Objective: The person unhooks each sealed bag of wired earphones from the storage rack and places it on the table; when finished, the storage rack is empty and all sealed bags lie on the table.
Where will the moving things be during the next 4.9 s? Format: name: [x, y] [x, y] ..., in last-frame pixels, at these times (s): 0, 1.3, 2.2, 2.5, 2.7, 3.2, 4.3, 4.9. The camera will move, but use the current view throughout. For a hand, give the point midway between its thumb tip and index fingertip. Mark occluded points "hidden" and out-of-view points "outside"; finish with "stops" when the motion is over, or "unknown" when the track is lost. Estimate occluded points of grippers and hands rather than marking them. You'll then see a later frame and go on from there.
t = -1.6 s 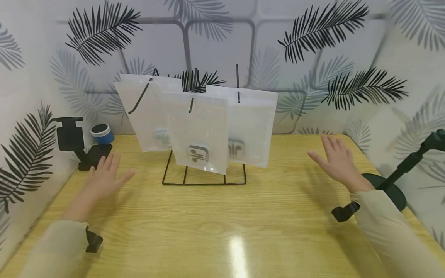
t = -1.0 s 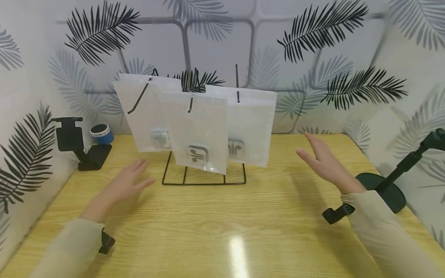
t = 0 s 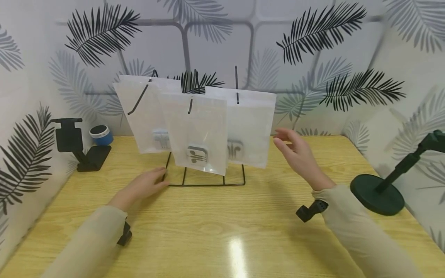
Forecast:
white sealed bag of dark earphones: [242, 128] [242, 128] [243, 130] [245, 131] [245, 132] [249, 135] [265, 146] [312, 161]
right hand: [271, 135] [266, 137] [268, 136] [269, 137] [269, 137] [273, 140] [297, 148] [339, 154]

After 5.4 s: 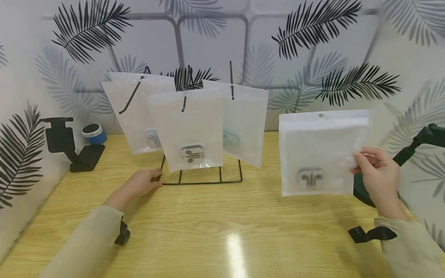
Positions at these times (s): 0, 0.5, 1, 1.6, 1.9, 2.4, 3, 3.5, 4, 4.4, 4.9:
white sealed bag of dark earphones: [321, 153] [304, 148] [290, 147] [279, 152] [277, 155] [271, 160] stops
right hand: [345, 152] [325, 145] [307, 141] [295, 144] [291, 147] [285, 152] [283, 153] [285, 152] [287, 142] [288, 131] [273, 120]

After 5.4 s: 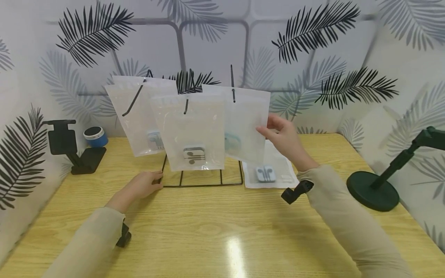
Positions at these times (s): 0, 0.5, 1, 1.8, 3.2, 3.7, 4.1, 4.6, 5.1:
white sealed bag of teal earphones: [239, 125] [240, 126] [240, 127] [246, 137] [305, 172] [325, 198] [335, 216] [336, 232] [339, 235]
right hand: [256, 124] [255, 124] [257, 125] [263, 131] [323, 162] [343, 181] [346, 194] [339, 209] [344, 214]

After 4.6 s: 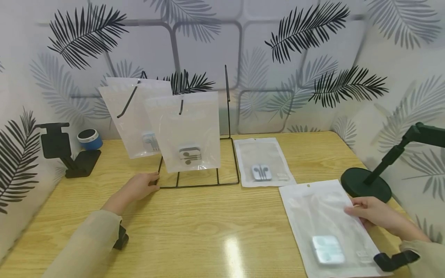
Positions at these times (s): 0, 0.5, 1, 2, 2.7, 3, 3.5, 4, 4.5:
right hand: [333, 205] [339, 211] [340, 209] [314, 151] [239, 135] [226, 133] [217, 135] [214, 133] [214, 139]

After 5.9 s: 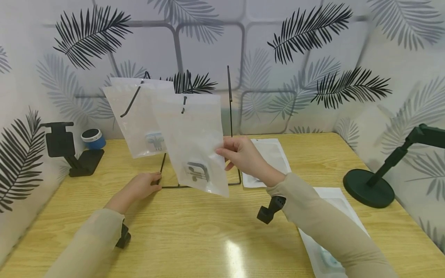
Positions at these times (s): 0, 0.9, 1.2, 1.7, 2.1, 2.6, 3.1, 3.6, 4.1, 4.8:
glossy sealed bag of black earphones: [194, 148] [200, 169] [210, 183] [231, 210] [253, 220] [263, 225] [264, 233] stops
right hand: [221, 155] [230, 172] [240, 183] [258, 203] [275, 208] [285, 210] [282, 219] [281, 220] [284, 219] [276, 175]

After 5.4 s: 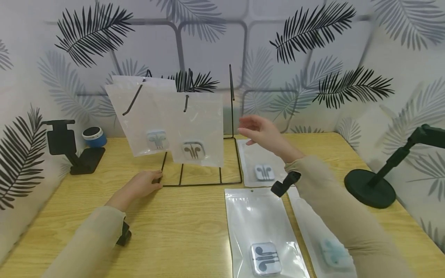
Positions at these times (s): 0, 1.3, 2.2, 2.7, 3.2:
glossy sealed bag of dark earphones: [191, 129] [190, 129] [192, 132] [194, 134] [196, 140]
right hand: [238, 127] [214, 128] [221, 133] [222, 135] [224, 141]

